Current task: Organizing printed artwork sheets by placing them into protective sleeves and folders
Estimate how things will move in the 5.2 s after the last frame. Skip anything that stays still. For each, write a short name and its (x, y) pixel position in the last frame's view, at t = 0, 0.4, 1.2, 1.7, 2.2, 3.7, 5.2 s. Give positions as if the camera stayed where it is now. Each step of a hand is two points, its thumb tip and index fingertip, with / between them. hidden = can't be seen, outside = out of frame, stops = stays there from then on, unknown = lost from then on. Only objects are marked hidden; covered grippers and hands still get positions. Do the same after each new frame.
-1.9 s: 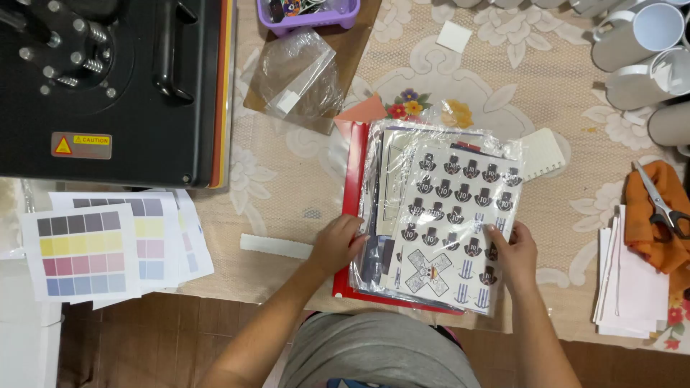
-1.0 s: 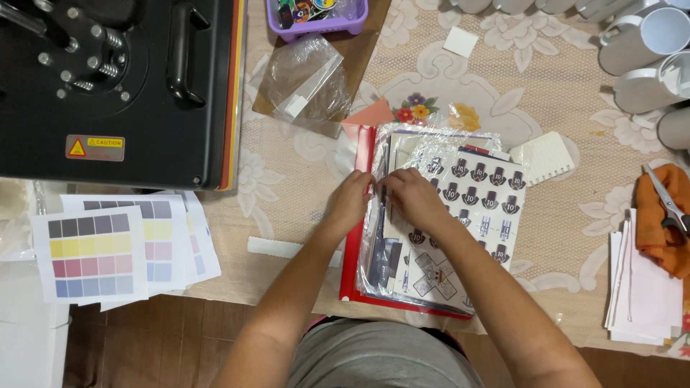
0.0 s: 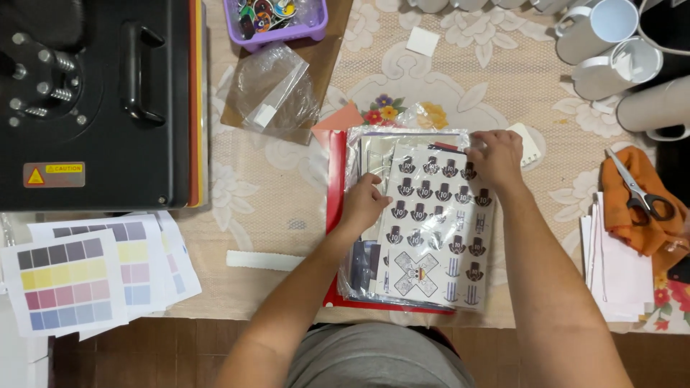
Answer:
plastic sleeve with printed artwork sheet: (437, 227) (438, 222) (436, 224) (436, 222) (435, 224) (435, 226) (411, 224)
left hand: (391, 201)/(380, 184) (353, 193)/(356, 178) (350, 221)/(344, 210) (348, 223)/(346, 210) (352, 214)/(345, 190) (351, 211)/(341, 201) (341, 210)/(345, 208)
right hand: (468, 154)/(475, 138) (472, 142)/(473, 138) (354, 190)/(353, 185) (356, 199)/(354, 200) (386, 190)/(385, 175) (379, 185)/(379, 184) (341, 207)/(343, 202)

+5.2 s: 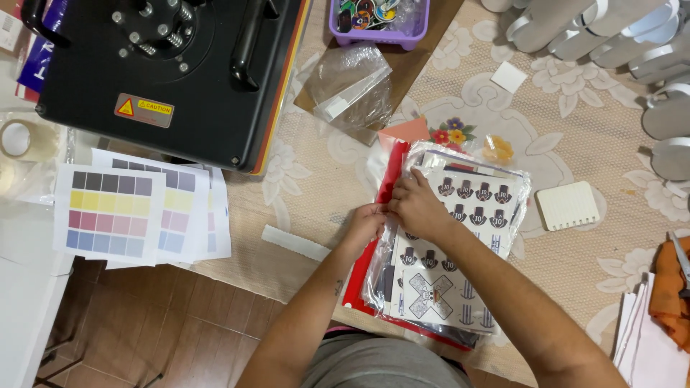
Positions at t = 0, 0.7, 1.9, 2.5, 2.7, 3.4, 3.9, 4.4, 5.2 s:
left hand: (385, 216)/(390, 216) (393, 215)/(393, 211) (396, 212)/(394, 205) (398, 208)/(388, 207) (400, 212)/(391, 210) (381, 253)/(390, 244) (389, 240)/(394, 236) (387, 243)/(391, 241) (381, 240)/(388, 235)
right hand: (388, 214)/(391, 210) (395, 204)/(394, 195) (396, 212)/(398, 208) (385, 249)/(390, 234) (390, 238)/(391, 234) (406, 237)/(397, 236) (401, 237)/(398, 233) (377, 261)/(392, 238) (384, 250)/(387, 240)

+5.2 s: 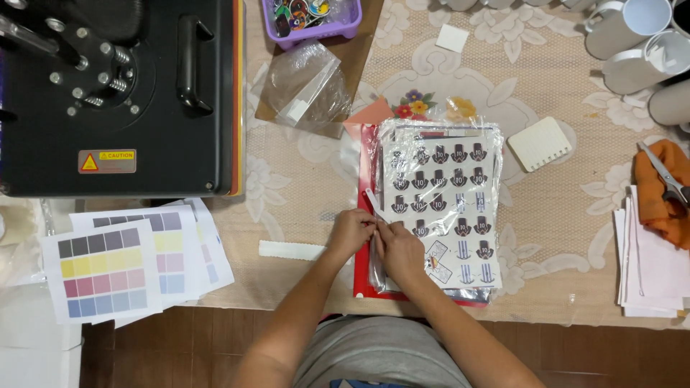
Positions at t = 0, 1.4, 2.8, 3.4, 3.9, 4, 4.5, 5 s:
right hand: (376, 234)/(377, 224) (387, 226)/(386, 222) (382, 204)/(386, 200) (377, 204)/(377, 210) (377, 208)/(377, 210) (377, 214)/(377, 212) (379, 217)/(379, 208) (378, 211)/(381, 209)

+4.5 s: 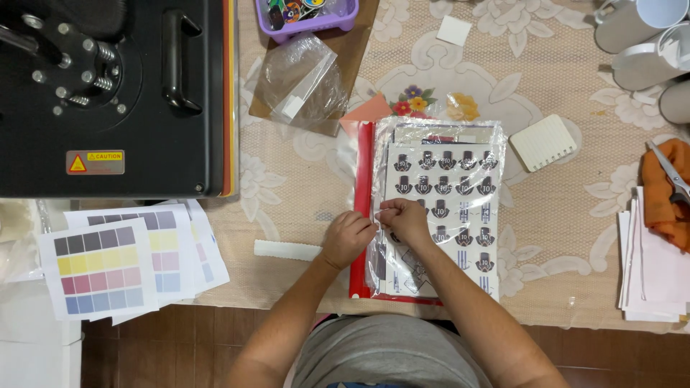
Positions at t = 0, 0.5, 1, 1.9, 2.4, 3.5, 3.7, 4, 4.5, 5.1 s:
red folder with clear cover: (423, 212) (423, 212) (423, 212) (423, 212) (423, 212) (422, 220) (422, 222) (426, 223) (448, 219) (568, 329)
plastic sleeve with printed artwork sheet: (442, 220) (441, 219) (440, 219) (440, 220) (438, 219) (444, 228) (440, 229) (442, 227) (459, 223) (602, 320)
left hand: (377, 228)/(375, 228) (378, 230)/(378, 228) (377, 231)/(377, 229) (379, 232)/(379, 230) (373, 248)/(375, 237) (255, 222)/(223, 226) (256, 224)/(232, 230) (268, 221)/(236, 218) (306, 220)/(299, 224) (450, 242)/(460, 265)
right hand: (381, 219)/(380, 209) (379, 213)/(382, 211) (375, 195)/(374, 191) (377, 191)/(380, 190) (375, 184)/(385, 162) (500, 221)/(498, 226) (490, 221)/(487, 226) (496, 219)/(492, 224) (509, 217)/(508, 222) (480, 225)/(475, 220)

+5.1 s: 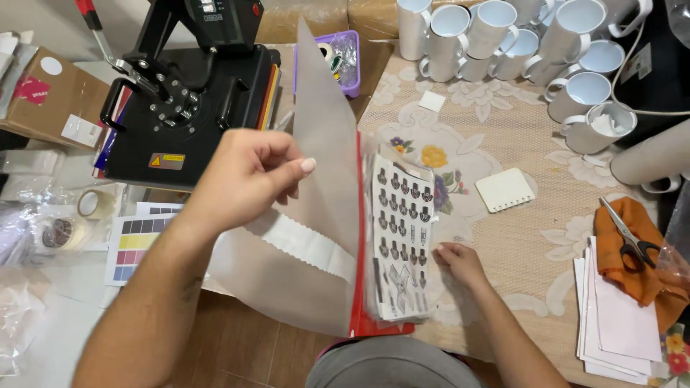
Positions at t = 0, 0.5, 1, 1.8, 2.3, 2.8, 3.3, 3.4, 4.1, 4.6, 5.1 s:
red folder with clear cover: (372, 232) (378, 193) (337, 169) (332, 246) (336, 244) (337, 245) (336, 247) (334, 245) (330, 243) (329, 247) (330, 249)
plastic sleeve with printed artwork sheet: (403, 237) (410, 197) (385, 175) (335, 248) (338, 245) (335, 245) (337, 248) (336, 246) (333, 246) (331, 248) (333, 252)
salmon pink card: (358, 153) (358, 153) (358, 153) (358, 153) (358, 153) (357, 157) (374, 131) (390, 139) (363, 238) (378, 226) (366, 235)
left hand: (305, 167)/(308, 180) (346, 40)/(324, 86) unknown
right hand: (437, 248)/(438, 247) (420, 217)/(401, 224) (423, 191)/(408, 184) (365, 233)/(370, 228) (358, 243)/(376, 223) (369, 155)/(357, 139) (377, 141)/(384, 142) (388, 146)/(394, 146) (366, 237)/(367, 236) (373, 228)/(374, 229) (369, 238)/(366, 234)

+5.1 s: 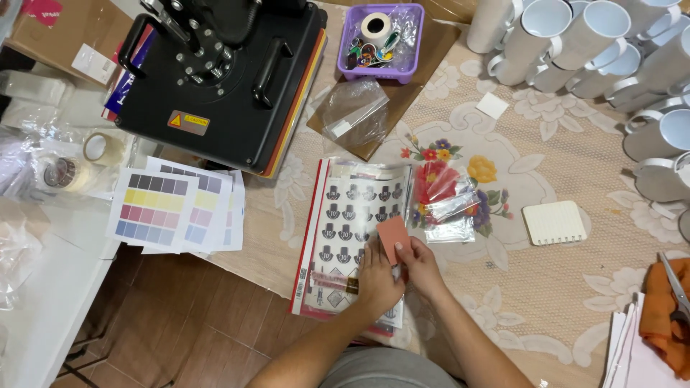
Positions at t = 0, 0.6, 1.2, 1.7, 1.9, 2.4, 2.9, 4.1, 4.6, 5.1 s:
red folder with clear cover: (353, 245) (400, 255) (398, 258) (397, 251) (397, 251) (397, 251) (397, 251) (395, 253) (398, 254) (400, 254)
plastic sleeve with printed artwork sheet: (357, 250) (406, 261) stops
salmon pink card: (396, 239) (462, 266) (480, 270) (461, 228) (471, 205) (443, 152) (438, 159) (402, 238) stops
left hand: (405, 274)/(385, 239) (439, 309)/(428, 267) (397, 285)/(414, 251) (389, 223)/(396, 193) (425, 205)/(426, 178) (421, 197)/(423, 190) (422, 197)/(419, 194) (269, 222)/(249, 221) (291, 249)/(292, 256) (364, 248)/(346, 233)
right hand: (399, 244)/(396, 239) (462, 269)/(457, 264) (480, 276)/(475, 270) (469, 241)/(481, 231) (489, 211)/(493, 208) (462, 152)/(466, 144) (458, 156)/(457, 149) (469, 243)/(471, 239) (469, 284)/(466, 279) (464, 283)/(459, 283)

